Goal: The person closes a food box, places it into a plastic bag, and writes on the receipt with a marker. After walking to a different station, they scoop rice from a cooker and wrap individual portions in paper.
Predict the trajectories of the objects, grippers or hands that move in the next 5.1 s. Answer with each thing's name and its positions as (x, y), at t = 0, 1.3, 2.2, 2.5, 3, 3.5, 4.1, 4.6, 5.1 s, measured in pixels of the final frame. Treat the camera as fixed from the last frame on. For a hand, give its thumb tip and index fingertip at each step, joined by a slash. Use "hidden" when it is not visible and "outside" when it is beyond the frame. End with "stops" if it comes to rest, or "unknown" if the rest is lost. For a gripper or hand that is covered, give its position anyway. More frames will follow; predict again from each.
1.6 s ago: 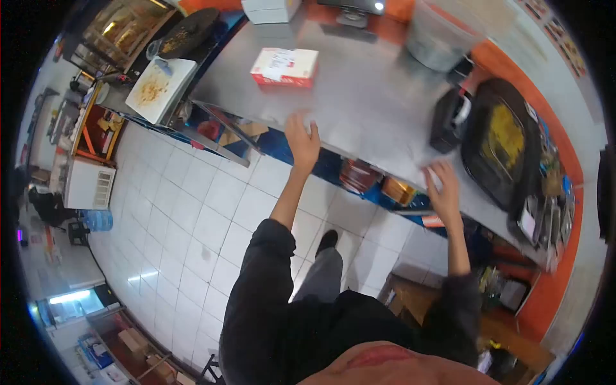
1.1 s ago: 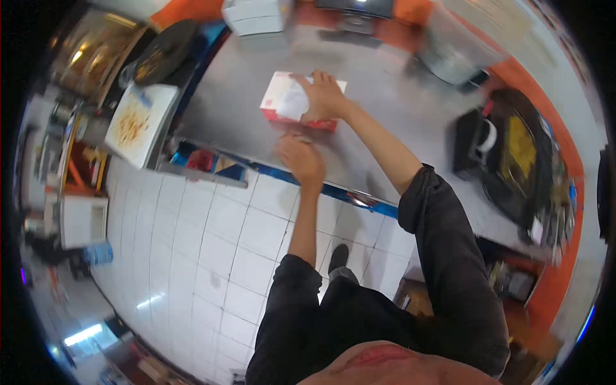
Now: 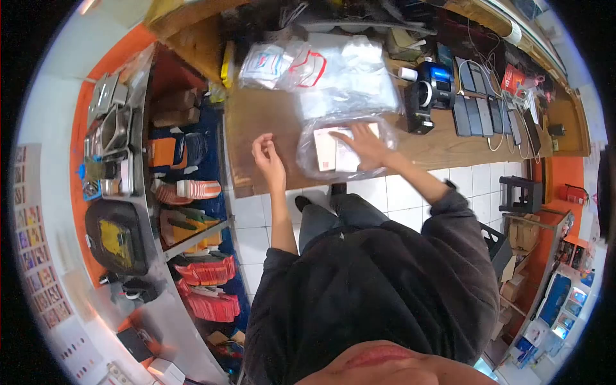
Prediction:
red and white food box: (346, 148) (359, 141) (359, 141) (359, 141) (359, 141) (359, 141) (359, 141) (365, 140) (362, 149)
clear plastic carrier bag: (345, 150) (345, 150) (355, 148) (356, 145) (355, 146) (357, 141) (361, 136) (374, 134) (376, 154)
small crumpled clear plastic bag: hidden (413, 43) (432, 115) (452, 121) (455, 127) hidden hidden hidden hidden
left hand: (270, 143)/(269, 137) (326, 67)/(328, 71) (334, 124)/(327, 125) (333, 127)/(323, 122) (329, 139)/(325, 136) (331, 131)/(325, 132) (312, 134)/(305, 129) (346, 110)/(358, 110) (362, 157)/(368, 141)
right hand: (359, 164)/(334, 131) (422, 54)/(416, 61) (394, 131)/(389, 130) (432, 122)/(455, 112) (457, 135)/(462, 131) (333, 164)/(327, 162) (428, 126)/(431, 124) (446, 113)/(434, 112) (413, 157)/(418, 128)

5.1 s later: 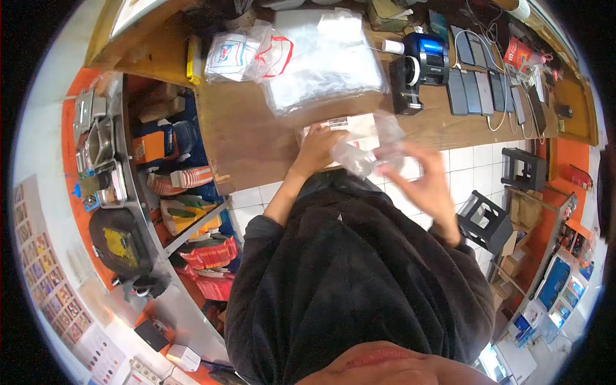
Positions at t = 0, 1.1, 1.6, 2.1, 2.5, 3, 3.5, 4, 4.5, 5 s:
red and white food box: (341, 138) (346, 123) (338, 112) (360, 124) (370, 124) (374, 123) (372, 114) (373, 112) (375, 110) (376, 123)
clear plastic carrier bag: (353, 145) (334, 115) (334, 102) (354, 114) (364, 122) (362, 122) (381, 111) (348, 112) (347, 113) (343, 133)
left hand: (337, 152)/(342, 134) (335, 141)/(337, 115) (344, 110)/(343, 96) (351, 105)/(353, 101) (355, 108)/(359, 103) (357, 108)/(363, 107) (378, 116)/(373, 106) (365, 117)/(360, 111) (336, 110)/(333, 110) (348, 124)/(344, 121)
right hand: (379, 173)/(385, 138) (362, 35)/(357, 30) (388, 3)/outside (395, 66)/(397, 67) (374, 125)/(369, 120) (378, 121)/(371, 122) (355, 157)/(352, 157) (346, 122)/(339, 119) (354, 132)/(351, 136) (357, 117)/(356, 111)

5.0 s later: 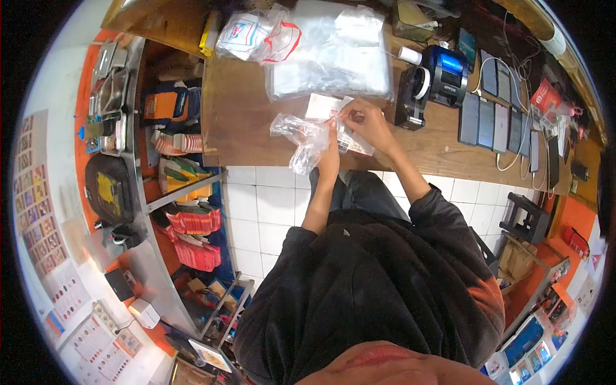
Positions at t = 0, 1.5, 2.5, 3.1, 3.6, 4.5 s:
red and white food box: (340, 124) (418, 107) stops
clear plastic carrier bag: (322, 131) (340, 120) (284, 98) stops
white paper receipt: hidden hidden (436, 86) (410, 148) (402, 146) (317, 123)
left hand: (334, 124)/(333, 119) (321, 130)/(324, 114) (432, 92)/(429, 71) (411, 140)/(411, 137) (415, 139)/(415, 139) (299, 134)/(300, 142)
right hand: (344, 117)/(344, 112) (346, 104)/(348, 97) (440, 109)/(448, 97) (427, 147)/(423, 148) (407, 162)/(402, 162) (331, 113)/(317, 92)

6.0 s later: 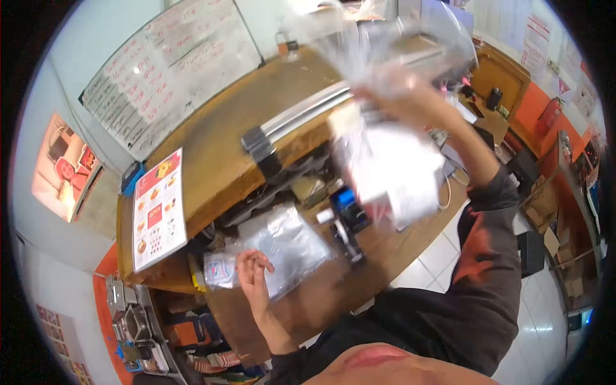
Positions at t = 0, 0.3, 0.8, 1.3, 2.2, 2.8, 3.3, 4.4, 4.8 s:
red and white food box: (380, 168) (393, 42) (336, 39) hidden hidden hidden hidden hidden hidden
clear plastic carrier bag: (378, 140) (390, 31) (336, 27) hidden hidden hidden hidden hidden hidden
white paper receipt: (402, 178) (372, 30) hidden hidden hidden hidden hidden hidden hidden
left hand: (261, 272)/(251, 254) (294, 257)/(294, 251) (291, 303)/(292, 293) outside outside outside unknown
right hand: (360, 105)/(361, 88) (373, 2)/(382, 10) (329, 23)/(333, 23) (275, 292)/(269, 291) unknown

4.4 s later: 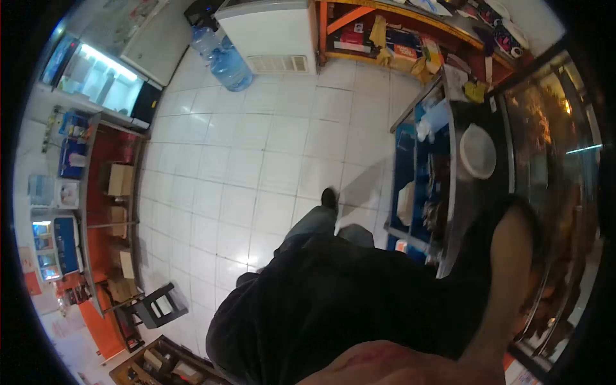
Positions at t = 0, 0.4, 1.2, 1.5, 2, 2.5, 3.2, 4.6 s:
paper-wrapped rice portion: hidden outside outside outside outside outside (447, 10) (447, 5)
paper-wrapped rice portion: hidden outside outside outside outside outside (458, 13) (458, 13)
left hand: (272, 263)/(268, 262) (326, 83)/(326, 84) outside outside outside outside (449, 6)/(453, 3) outside

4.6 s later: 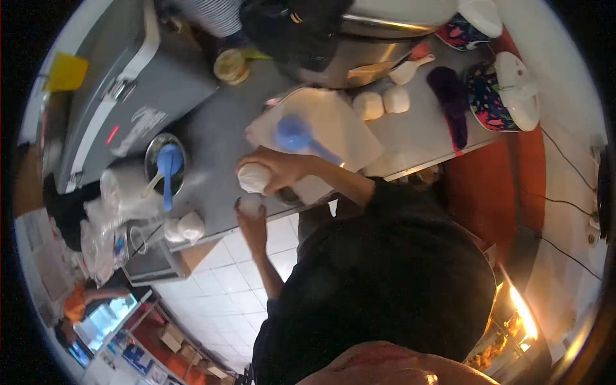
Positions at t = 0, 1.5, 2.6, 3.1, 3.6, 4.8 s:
paper-wrapped rice portion: (254, 177) (444, 101) stops
paper-wrapped rice portion: (250, 205) (423, 109) stops
blue plastic rice scoop: (300, 136) (300, 136) (464, 53) (416, 51) hidden outside
rice cooker lid: (385, 12) (385, 12) (385, 12) outside hidden hidden
left hand: (263, 208)/(242, 197) (260, 134)/(254, 129) (251, 112)/(230, 106) outside unknown
right hand: (269, 194)/(244, 172) (354, 154)/(347, 144) (436, 61)/(450, 44) (447, 23)/(438, 14) unknown

